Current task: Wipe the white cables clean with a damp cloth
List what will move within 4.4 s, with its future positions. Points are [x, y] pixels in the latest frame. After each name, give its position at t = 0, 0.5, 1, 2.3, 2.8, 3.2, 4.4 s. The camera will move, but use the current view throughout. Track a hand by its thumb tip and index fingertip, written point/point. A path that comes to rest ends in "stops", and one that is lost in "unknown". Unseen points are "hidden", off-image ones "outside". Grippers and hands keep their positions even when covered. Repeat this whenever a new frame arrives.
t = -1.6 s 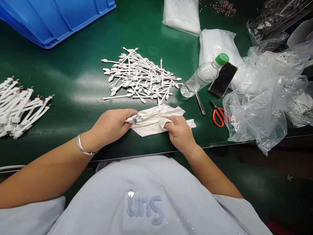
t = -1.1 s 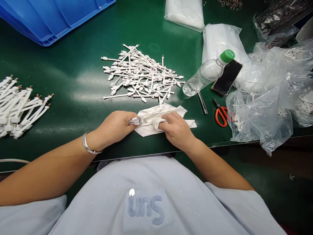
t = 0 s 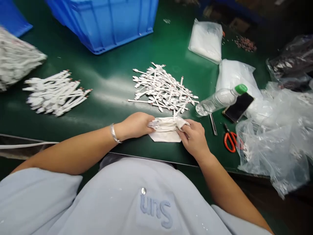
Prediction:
white cloth: [167, 130] [166, 133] [165, 133] [160, 133] [160, 133] [161, 132] [169, 131]
bunch of white cables: [161, 124] [163, 126] [163, 123] [68, 102] [76, 101] hidden hidden
left hand: [153, 129]/[151, 129] [150, 130]/[152, 129] [150, 124]/[151, 127] [64, 97]/[72, 93] [68, 105]/[73, 92] [70, 98]/[70, 102] [147, 90]/[148, 84]
right hand: [180, 130]/[178, 128] [175, 133]/[176, 126] [175, 132]/[176, 126] [176, 132]/[176, 127] [175, 132]/[176, 126] [176, 131]/[175, 127] [185, 125]/[183, 125]

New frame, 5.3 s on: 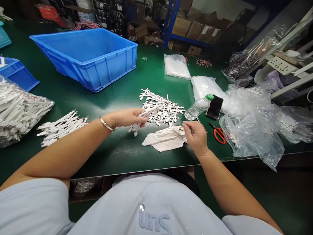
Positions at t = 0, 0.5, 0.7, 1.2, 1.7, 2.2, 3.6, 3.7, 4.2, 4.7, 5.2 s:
bunch of white cables: [141, 119] [149, 137] [150, 136] [147, 137] [148, 126] [141, 134] [152, 152] [155, 157] [163, 173] [165, 172] [165, 170]
left hand: [151, 122]/[144, 125] [159, 132]/[156, 135] [158, 131]/[156, 134] [157, 128]/[156, 131] [155, 131]/[151, 127] [146, 122]/[149, 120] [156, 137]/[161, 133] [160, 147]/[164, 136] [171, 170]/[173, 152] [166, 167]/[163, 158] [160, 167]/[159, 153]
right hand: [183, 125]/[181, 124] [159, 123]/[162, 131] [163, 123]/[167, 130] [151, 143]/[149, 139] [141, 133]/[152, 111] [140, 137]/[138, 130] [150, 160]/[139, 163] [154, 165]/[140, 167] [160, 185]/[149, 184] [163, 184]/[152, 178] [159, 185]/[155, 179]

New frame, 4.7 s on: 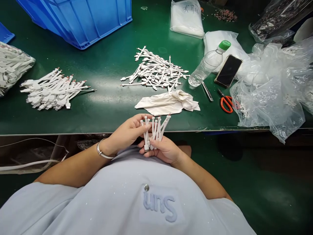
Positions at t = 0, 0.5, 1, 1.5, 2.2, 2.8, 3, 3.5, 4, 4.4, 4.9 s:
bunch of white cables: [154, 132] [154, 130] [167, 126] [191, 103] [190, 109] [204, 113] [187, 94] [158, 126] [159, 131] [158, 131] [158, 128]
left hand: [154, 125]/[154, 119] [149, 126]/[150, 115] [151, 122]/[151, 112] [146, 113]/[150, 108] [144, 110]/[147, 106] [144, 110]/[146, 106] [143, 109]/[146, 106] [149, 115]/[157, 112] [157, 118]/[164, 123] [163, 125]/[164, 130] [154, 120]/[159, 121]
right hand: [150, 141]/[140, 138] [146, 142]/[144, 139] [160, 127]/[156, 130] [179, 109]/[175, 107] [177, 116]/[173, 115] [179, 116]/[175, 108] [169, 97]/[167, 92] [150, 133]/[147, 137] [151, 140]/[147, 144] [152, 137]/[145, 141] [156, 135]/[153, 137]

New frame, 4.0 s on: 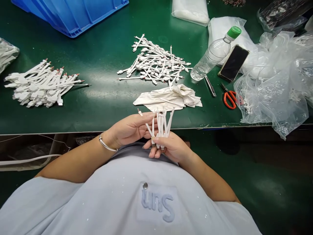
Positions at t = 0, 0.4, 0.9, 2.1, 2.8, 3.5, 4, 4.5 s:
bunch of white cables: [159, 129] [158, 129] [158, 125] [164, 121] [162, 121] [159, 127] [156, 126] [147, 109]
left hand: [157, 116]/[165, 120] [164, 123]/[165, 128] [154, 118]/[160, 118] [154, 111]/[159, 109] [167, 117]/[167, 114] [160, 117]/[165, 116] [162, 119]/[164, 116] [145, 97]/[149, 94]
right hand: [151, 139]/[147, 142] [152, 136]/[145, 139] [156, 133]/[153, 135] [168, 123]/[164, 132] [156, 128]/[154, 129] [159, 131]/[152, 142] [152, 137]/[149, 144] [147, 124]/[152, 130]

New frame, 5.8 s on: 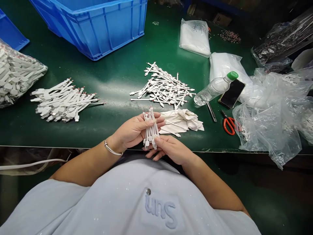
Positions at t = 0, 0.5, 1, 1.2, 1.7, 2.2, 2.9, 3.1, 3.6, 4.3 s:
bunch of white cables: [151, 129] [157, 145] [147, 151] [148, 152] [147, 153] [149, 154] [149, 152] [149, 153] [150, 152] [152, 151]
single white cable: hidden hidden hidden hidden hidden hidden hidden hidden [142, 154] [138, 123]
left hand: [156, 121]/[159, 115] [153, 146]/[168, 139] [150, 166]/[168, 151] [149, 174]/[166, 149] [142, 158]/[146, 164] [147, 157]/[146, 160] [145, 156]/[147, 159] [145, 164]/[142, 172] [144, 144]/[141, 141] [137, 118]/[134, 111]
right hand: [154, 137]/[147, 146] [165, 140]/[150, 157] [146, 161]/[138, 155] [144, 163]/[139, 160] [142, 158]/[136, 161] [143, 165]/[139, 162] [144, 161]/[141, 162] [143, 163]/[142, 164] [143, 159]/[142, 161] [145, 159]/[144, 162]

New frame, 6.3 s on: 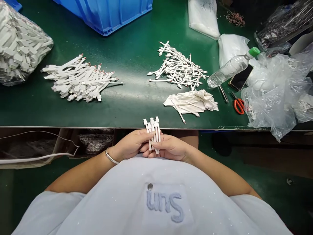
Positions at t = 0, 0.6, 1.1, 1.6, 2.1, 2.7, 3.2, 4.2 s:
bunch of white cables: [154, 134] [145, 132] [150, 132] [152, 134] [147, 139] [146, 135] [136, 130] [110, 90]
left hand: [159, 131]/[162, 138] [147, 130]/[154, 133] [155, 131]/[152, 143] [153, 126]/[152, 139] [159, 142]/[161, 143] [156, 134]/[155, 140] [146, 129]/[150, 135] [103, 82]/[109, 78]
right hand: [151, 144]/[144, 149] [143, 142]/[137, 149] [150, 143]/[143, 150] [151, 123]/[142, 144] [149, 161]/[144, 161] [161, 158]/[147, 158] [154, 152]/[142, 155] [162, 149]/[150, 150]

